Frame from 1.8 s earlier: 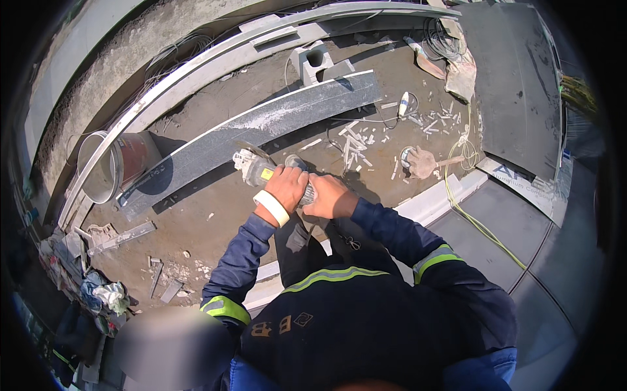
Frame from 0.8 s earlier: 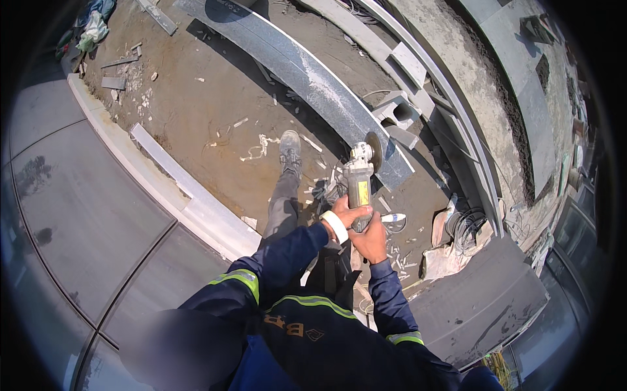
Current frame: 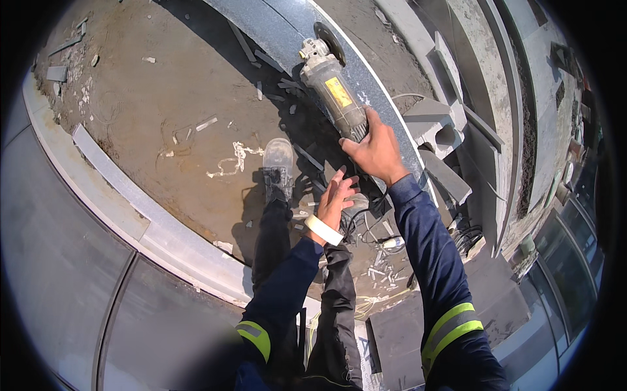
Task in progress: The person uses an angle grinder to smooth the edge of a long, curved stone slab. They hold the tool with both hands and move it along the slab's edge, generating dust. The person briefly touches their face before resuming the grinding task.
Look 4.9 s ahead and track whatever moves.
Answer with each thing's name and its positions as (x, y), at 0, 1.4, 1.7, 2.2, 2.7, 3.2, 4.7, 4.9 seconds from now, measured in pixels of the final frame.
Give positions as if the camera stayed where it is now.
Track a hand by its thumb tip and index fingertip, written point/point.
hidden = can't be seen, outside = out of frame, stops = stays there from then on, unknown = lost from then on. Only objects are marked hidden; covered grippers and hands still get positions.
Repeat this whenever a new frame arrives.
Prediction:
grey angle grinder with yellow label: (334, 94) (298, 58) (300, 60) (294, 57) (297, 56) (297, 53) (293, 52) (297, 58)
left hand: (340, 181)/(347, 169) (355, 184)/(360, 183) (355, 183)/(359, 181) (348, 187)/(357, 180) (347, 181)/(356, 177) (349, 177)/(357, 176) (351, 180)/(356, 177) (345, 177)/(355, 176)
right hand: (348, 142)/(364, 110) (319, 101)/(330, 68) (320, 103)/(331, 71) (313, 99)/(328, 78) (315, 98)/(331, 79) (313, 97)/(329, 75) (317, 98)/(328, 78) (319, 103)/(331, 83)

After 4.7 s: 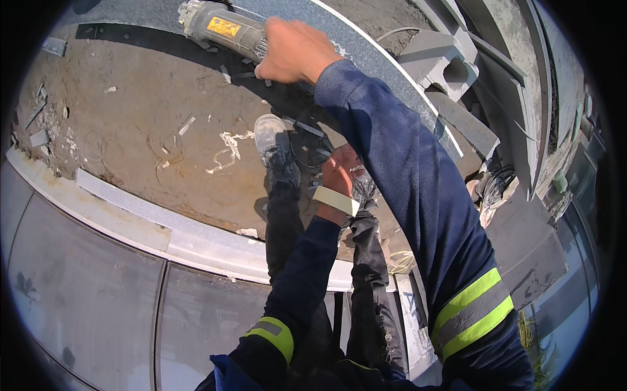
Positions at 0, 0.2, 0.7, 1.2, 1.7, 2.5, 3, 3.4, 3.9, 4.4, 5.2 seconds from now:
grey angle grinder with yellow label: (223, 29) (230, 34) (229, 29) (243, 36) (244, 38) (254, 43) (242, 38) (247, 38) (260, 46) (238, 35) (245, 39)
right hand: (271, 69)/(280, 40) (275, 74)/(285, 44) (268, 70)/(284, 41) (284, 78)/(297, 48) (282, 80)/(296, 49) (297, 85)/(309, 54) (286, 80)/(298, 50) (288, 79)/(300, 50) (299, 89)/(311, 57) (279, 77)/(291, 46) (285, 83)/(299, 50)

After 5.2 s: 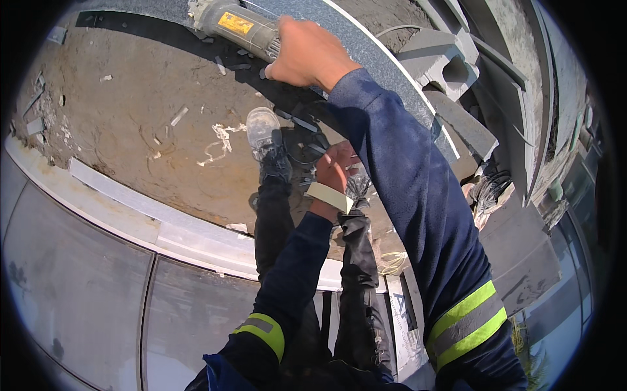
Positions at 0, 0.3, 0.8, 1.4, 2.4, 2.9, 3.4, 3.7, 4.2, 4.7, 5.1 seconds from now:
grey angle grinder with yellow label: (235, 25) (252, 32) (246, 30) (243, 25) (252, 31) (264, 37) (244, 27) (259, 34) (267, 38) (250, 29) (265, 38)
left hand: (342, 144)/(348, 139) (344, 141)/(349, 139) (340, 142)/(347, 139) (376, 174)/(369, 159) (368, 179)/(357, 157) stops
right hand: (274, 70)/(291, 37) (292, 77)/(305, 45) (284, 74)/(300, 43) (281, 67)/(297, 38) (294, 75)/(309, 45) (303, 81)/(317, 51) (289, 70)/(303, 41) (301, 79)/(315, 49) (306, 84)/(320, 53) (291, 73)/(306, 43) (308, 83)/(320, 53)

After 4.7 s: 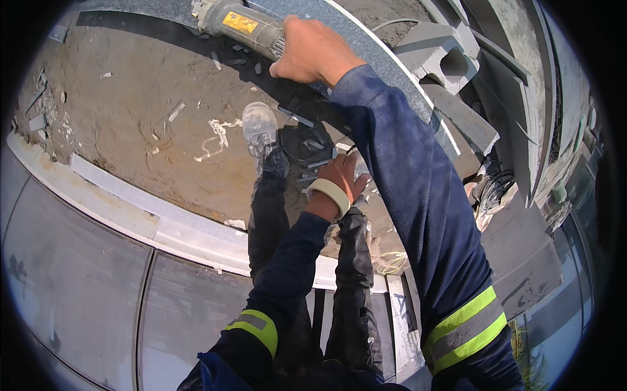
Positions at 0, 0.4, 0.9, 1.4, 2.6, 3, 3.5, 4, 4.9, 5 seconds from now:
grey angle grinder with yellow label: (239, 25) (255, 33) (254, 33) (240, 24) (253, 27) (271, 39) (258, 33) (256, 31) (270, 41) (282, 47)
right hand: (281, 67)/(297, 37) (297, 77)/(311, 48) (295, 78)/(308, 47) (283, 68)/(298, 39) (294, 73)/(309, 41) (310, 86)/(328, 57) (302, 79)/(312, 48) (295, 73)/(310, 44) (309, 87)/(324, 58) (320, 93)/(335, 64)

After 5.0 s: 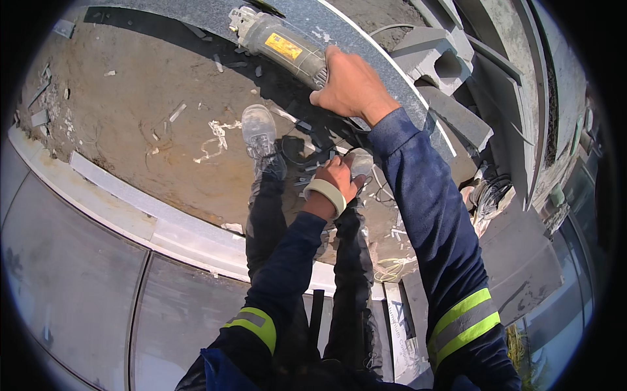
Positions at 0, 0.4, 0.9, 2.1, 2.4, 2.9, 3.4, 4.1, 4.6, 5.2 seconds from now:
grey angle grinder with yellow label: (281, 48) (254, 36) (272, 41) (284, 51) (265, 38) (281, 48) (285, 52) (292, 57) (280, 47) (274, 43)
right hand: (316, 92)/(331, 65) (294, 78)/(309, 51) (309, 84)/(323, 57) (319, 96)/(334, 70) (303, 81)/(317, 54) (318, 93)/(332, 67) (321, 96)/(335, 69) (331, 102)/(342, 75) (317, 91)/(331, 65) (311, 87)/(326, 61)

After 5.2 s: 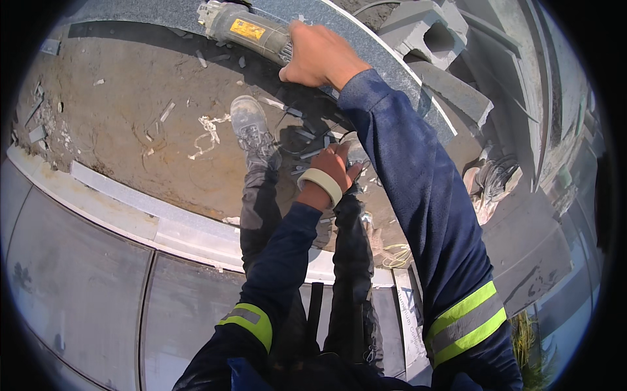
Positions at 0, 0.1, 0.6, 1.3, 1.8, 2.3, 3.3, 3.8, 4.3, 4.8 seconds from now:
grey angle grinder with yellow label: (246, 31) (256, 38) (247, 31) (250, 33) (260, 37) (274, 45) (259, 38) (266, 40) (280, 50) (288, 54)
right hand: (288, 72)/(302, 43) (298, 79)/(312, 49) (290, 71)/(304, 44) (293, 73)/(307, 46) (302, 78)/(316, 50) (317, 88)/(327, 59) (302, 80)/(315, 53) (308, 82)/(320, 55) (324, 94)/(332, 65) (327, 98)/(341, 70)

